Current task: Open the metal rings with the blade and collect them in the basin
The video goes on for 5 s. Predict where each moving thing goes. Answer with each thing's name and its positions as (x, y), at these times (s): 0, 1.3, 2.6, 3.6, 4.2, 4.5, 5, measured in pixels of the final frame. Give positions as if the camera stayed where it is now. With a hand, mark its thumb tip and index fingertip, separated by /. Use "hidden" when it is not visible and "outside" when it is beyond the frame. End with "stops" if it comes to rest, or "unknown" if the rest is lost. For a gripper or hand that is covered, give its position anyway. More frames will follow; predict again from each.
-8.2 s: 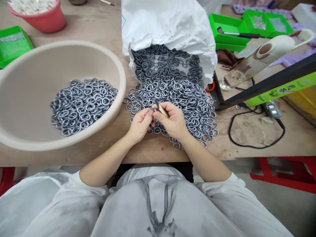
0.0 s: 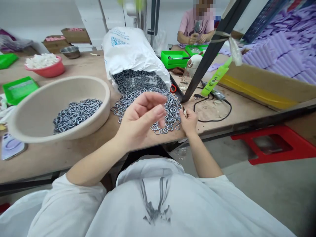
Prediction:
small blade with cream handle: hidden (150, 126) (146, 136) (149, 129) (145, 138) (153, 129) (145, 121)
handful of metal rings: hidden (141, 132) (143, 133) (144, 133) (142, 133) (144, 139) (128, 140)
left hand: (158, 105)/(164, 105) (145, 132)/(144, 130) (145, 129)/(143, 138) (145, 131)/(146, 134) (142, 129)/(141, 138) (145, 133)/(143, 142) (130, 130)/(132, 132)

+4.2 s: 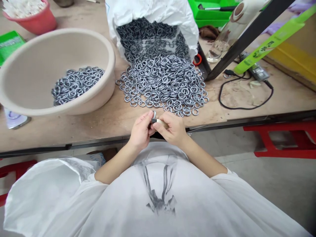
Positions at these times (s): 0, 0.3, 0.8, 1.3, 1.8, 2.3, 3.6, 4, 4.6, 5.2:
small blade with cream handle: (157, 121) (167, 111) (156, 100) (160, 115) (155, 124) (154, 120) (160, 116) (160, 113) (152, 121) (161, 108)
handful of metal rings: (154, 116) (157, 123) (136, 122) (150, 122) (149, 123) (148, 120) (148, 119) (148, 123) (146, 122) (141, 123)
left hand: (155, 110)/(152, 121) (159, 116)/(154, 126) (139, 110)/(141, 112) (149, 113)/(149, 124) (151, 115)/(149, 124) (149, 114)/(147, 124) (150, 112)/(151, 120) (150, 115)/(149, 124) (149, 114)/(146, 124) (144, 114)/(147, 113)
right hand: (153, 125)/(159, 128) (162, 106)/(164, 114) (152, 103)/(153, 104) (152, 116)/(151, 115) (149, 127)/(162, 132) (149, 121)/(158, 128) (150, 118)/(155, 118) (154, 117)/(153, 119) (147, 123)/(156, 129) (152, 109)/(154, 112)

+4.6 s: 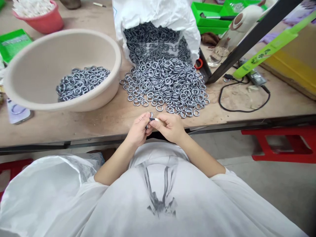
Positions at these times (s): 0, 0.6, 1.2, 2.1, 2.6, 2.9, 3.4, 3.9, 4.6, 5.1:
small blade with cream handle: (155, 120) (164, 107) (166, 118) (152, 103) (159, 117) (157, 119) (159, 119) (155, 119) (160, 112) (160, 114)
handful of metal rings: (150, 120) (144, 121) (149, 121) (143, 123) (150, 123) (148, 126) (148, 124) (148, 126) (146, 124) (149, 128)
silver metal ring: hidden hidden hidden hidden hidden (154, 110) (154, 110) (154, 110) (149, 115) (151, 121)
left hand: (153, 113)/(149, 123) (148, 112)/(150, 112) (153, 112)/(151, 122) (147, 114)/(148, 113) (155, 113)/(153, 120) (155, 116)/(153, 121) (152, 113)/(150, 123) (155, 117)/(150, 127) (147, 111)/(150, 117) (154, 119)/(151, 123)
right hand: (150, 121)/(159, 128) (155, 108)/(157, 112) (155, 120)/(160, 121) (154, 103)/(154, 103) (149, 120)/(150, 120) (151, 123)/(150, 114) (154, 121)/(158, 124) (156, 117)/(162, 125) (152, 113)/(152, 115) (153, 119)/(152, 115)

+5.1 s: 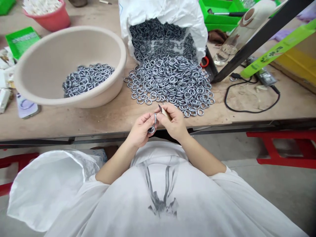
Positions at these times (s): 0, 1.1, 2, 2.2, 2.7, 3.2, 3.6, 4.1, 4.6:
small blade with cream handle: (163, 112) (147, 102) (160, 109) (158, 111) (162, 111) (165, 112) (157, 121) (160, 115) hidden
handful of metal rings: (153, 126) (140, 122) (150, 123) (151, 123) (151, 123) (152, 125) (149, 124) (151, 127) (70, 54)
silver metal ring: (155, 118) (142, 115) hidden hidden hidden hidden hidden hidden hidden
left hand: (158, 116)/(155, 121) (145, 113)/(144, 109) (154, 110)/(151, 115) (157, 112)/(152, 115) (159, 113)/(155, 117) (160, 117)/(156, 123) (157, 114)/(153, 122) (160, 123)/(157, 131) (89, 56)/(82, 53)
right hand: (157, 116)/(156, 113) (148, 105)/(147, 101) (154, 110)/(154, 110) (156, 114)/(152, 111) (157, 116)/(152, 113) (157, 113)/(158, 117) (154, 124)/(164, 129) (158, 116)/(170, 125) (199, 98)/(197, 112)

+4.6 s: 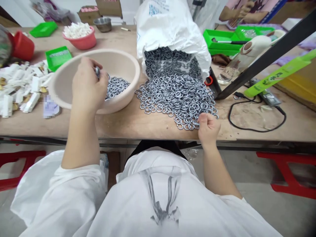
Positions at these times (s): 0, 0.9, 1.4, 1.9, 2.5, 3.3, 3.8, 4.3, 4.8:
small blade with cream handle: hidden hidden hidden hidden hidden (181, 120) (174, 126) (173, 126) (168, 133)
silver metal ring: hidden hidden hidden hidden hidden (157, 119) (164, 127) (166, 130) (164, 128)
right hand: (202, 113)/(200, 125) (203, 115)/(200, 124) (204, 115)/(200, 125) (205, 114)/(201, 124) (185, 102)/(182, 114) (176, 120)/(177, 126) (165, 125)/(165, 127) (165, 130)/(163, 124) (166, 136)/(169, 141)

